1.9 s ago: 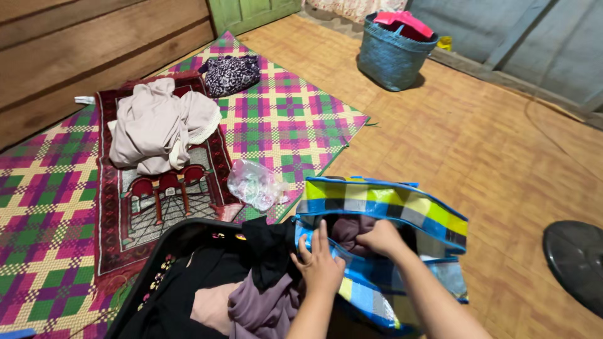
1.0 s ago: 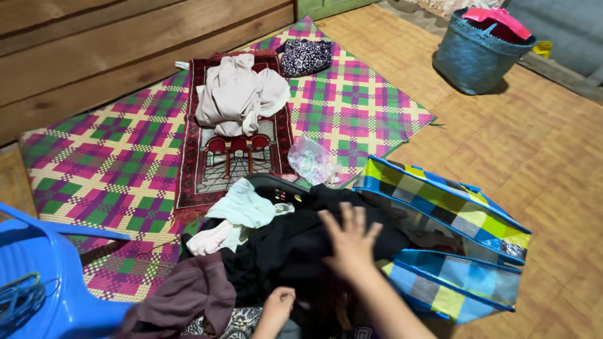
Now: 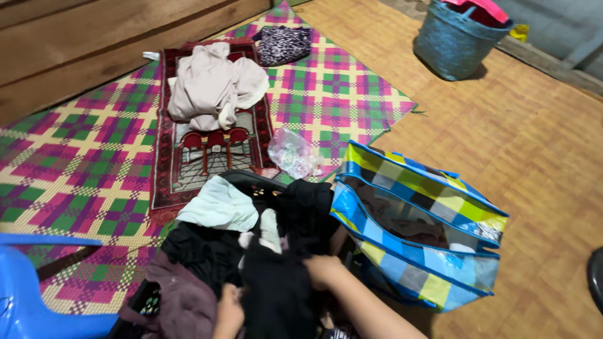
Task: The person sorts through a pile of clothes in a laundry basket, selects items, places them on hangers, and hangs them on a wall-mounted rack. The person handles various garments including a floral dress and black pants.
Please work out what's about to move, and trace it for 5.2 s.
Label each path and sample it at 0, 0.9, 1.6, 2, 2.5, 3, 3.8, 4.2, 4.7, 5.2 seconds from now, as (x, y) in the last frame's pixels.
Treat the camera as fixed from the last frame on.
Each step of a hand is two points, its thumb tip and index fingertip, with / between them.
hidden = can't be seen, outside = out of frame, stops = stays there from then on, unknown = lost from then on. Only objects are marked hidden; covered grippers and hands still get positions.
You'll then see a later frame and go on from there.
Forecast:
black pants: (278, 287) (293, 298) (293, 298) (293, 298) (243, 270) hidden hidden hidden hidden hidden
pale mint cloth: (219, 205) (316, 235) (317, 220) (354, 192) (385, 213) hidden hidden hidden hidden hidden
left hand: (247, 273)/(235, 262) (299, 248)/(305, 242) (320, 227)/(314, 212) (298, 274)/(291, 263) (238, 186)/(227, 185) outside unknown
right hand: (313, 281)/(300, 263) (341, 243)/(341, 222) (325, 237)/(324, 215) (381, 216)/(395, 196) (292, 270)/(292, 253) (177, 35)/(190, 30) unknown

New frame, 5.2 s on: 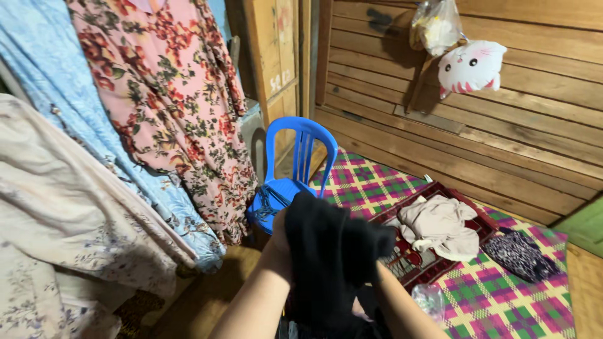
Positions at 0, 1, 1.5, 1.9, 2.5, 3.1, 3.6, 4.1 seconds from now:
black pants: (330, 259) (353, 261) (355, 256) (344, 253) (296, 233) (278, 222) (275, 219) (285, 234)
left hand: (314, 207)/(328, 209) (349, 249)/(352, 244) (348, 244)/(347, 239) (317, 234)/(312, 238) (292, 221)/(294, 224) (274, 211)/(268, 204) (268, 211)/(263, 202) (266, 229)/(259, 225)
right hand: (344, 220)/(330, 222) (380, 248)/(374, 244) (381, 229)/(380, 222) (360, 231)/(361, 212) (299, 217)/(302, 217) (285, 218)/(288, 212) (294, 212)/(294, 211) (304, 202)/(302, 202)

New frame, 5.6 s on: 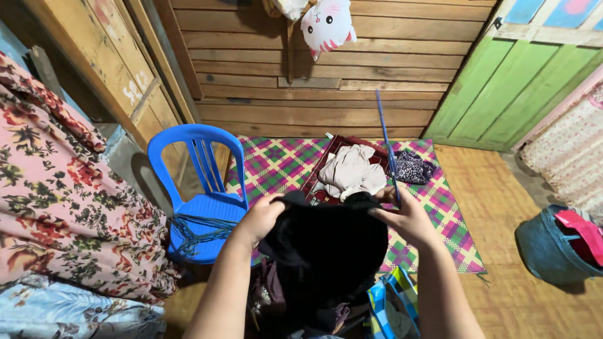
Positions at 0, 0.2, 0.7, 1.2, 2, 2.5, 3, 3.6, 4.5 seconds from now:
black pants: (325, 250) (297, 264) (267, 255) (275, 253) (278, 227) (285, 237) (276, 264) (246, 247) (280, 284)
blue plastic hanger: (388, 155) (430, 160) (339, 197) (360, 181) (302, 241) (333, 246) (313, 226) (280, 199) (295, 265)
left hand: (284, 205)/(294, 203) (277, 192)/(286, 191) (260, 181)/(266, 186) (264, 181)/(269, 184) (240, 152)/(239, 146) (293, 187)/(295, 171) (282, 219)/(272, 218) (239, 204)/(227, 201) (271, 256)/(269, 255)
right hand: (378, 209)/(382, 199) (400, 198)/(381, 201) (328, 213)/(327, 218) (378, 230)/(356, 216) (303, 245)/(309, 246) (311, 262)/(303, 259) (322, 231)/(331, 223) (323, 233)/(318, 222) (298, 234)/(291, 236)

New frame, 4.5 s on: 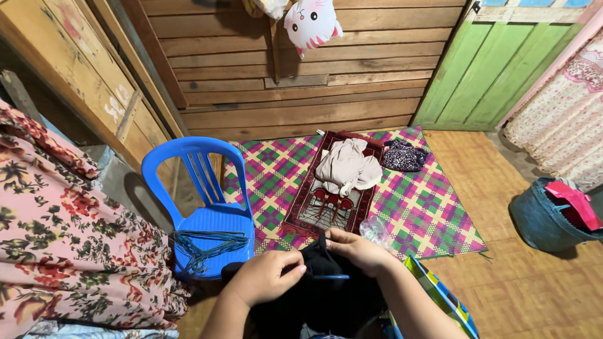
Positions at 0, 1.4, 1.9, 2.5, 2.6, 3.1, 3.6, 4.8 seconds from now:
black pants: (316, 297) (304, 302) (310, 300) (318, 298) (318, 298) (320, 301) (314, 300) (308, 252)
blue plastic hanger: (328, 275) (317, 282) (331, 285) (322, 271) (324, 274) (327, 273) (327, 259) (325, 205)
left hand: (304, 270)/(300, 269) (308, 262)/(309, 257) (310, 254)/(307, 256) (305, 248)/(299, 251) (306, 249)/(301, 253) (309, 252)/(306, 256) (314, 259)/(312, 249) (307, 190)/(303, 191)
right hand: (324, 243)/(316, 245) (325, 249)/(321, 248) (319, 262)/(317, 257) (328, 249)/(322, 249) (324, 254)/(319, 253) (318, 257)/(316, 254) (326, 249)/(321, 247) (318, 192)/(317, 188)

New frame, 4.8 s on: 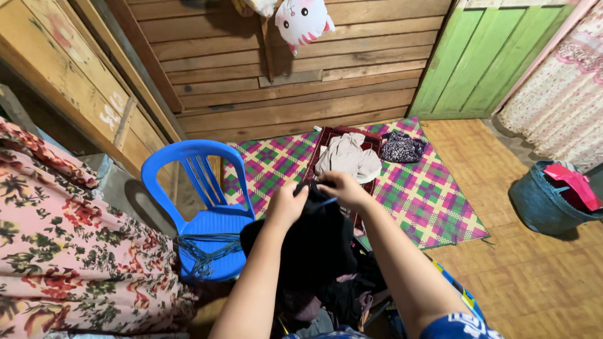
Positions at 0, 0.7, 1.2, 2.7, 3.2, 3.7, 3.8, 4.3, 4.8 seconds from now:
black pants: (311, 250) (306, 260) (307, 256) (303, 272) (304, 277) (305, 268) (304, 262) (301, 272) (291, 262)
blue plastic hanger: (325, 202) (341, 217) (324, 188) (329, 216) (347, 226) (313, 214) (315, 208) (318, 196) (308, 189)
left hand: (307, 187)/(303, 188) (321, 203)/(313, 203) (301, 192)/(301, 190) (296, 220)/(292, 222) (293, 230)/(291, 225) (286, 206)/(279, 214) (292, 202)/(282, 211) (300, 197)/(297, 203) (291, 179)/(279, 190)
right hand: (317, 189)/(316, 185) (330, 205)/(326, 197) (324, 230)/(329, 221) (307, 224)/(301, 226) (313, 229)/(306, 229) (330, 241)/(330, 245) (327, 243)/(328, 243) (301, 218)/(304, 209) (311, 208)/(310, 206)

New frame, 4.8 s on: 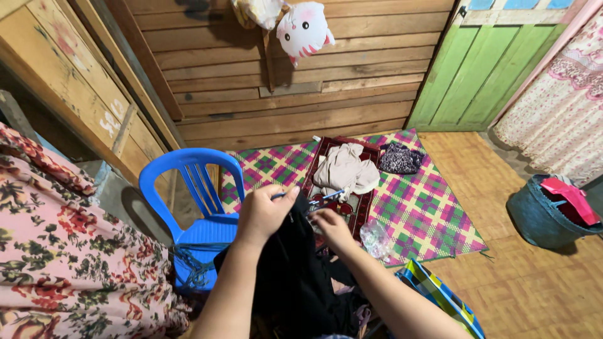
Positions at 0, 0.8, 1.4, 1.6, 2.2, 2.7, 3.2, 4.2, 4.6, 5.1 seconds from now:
black pants: (292, 273) (305, 268) (331, 247) (307, 251) (323, 240) (311, 255) (315, 250) (384, 257) (326, 270) (208, 317)
blue plastic hanger: (311, 199) (295, 205) (272, 208) (271, 200) (261, 215) (301, 189) (346, 167) (375, 182) (306, 219) (179, 242)
left hand: (295, 188)/(282, 200) (283, 207)/(263, 214) (278, 208)/(246, 215) (237, 189)/(206, 210) (268, 210)/(237, 214) (307, 191)/(282, 182) (250, 200)/(249, 212) (342, 260)/(320, 235) (295, 262)/(293, 235) outside/(174, 331)
right hand: (313, 218)/(311, 216) (343, 228)/(341, 227) (382, 199)/(391, 192) (386, 253)/(398, 246) (385, 152)/(386, 146) (315, 211)/(318, 197) (361, 190)/(358, 175) (399, 195)/(398, 181) (318, 216)/(313, 210) (209, 245)/(212, 238)

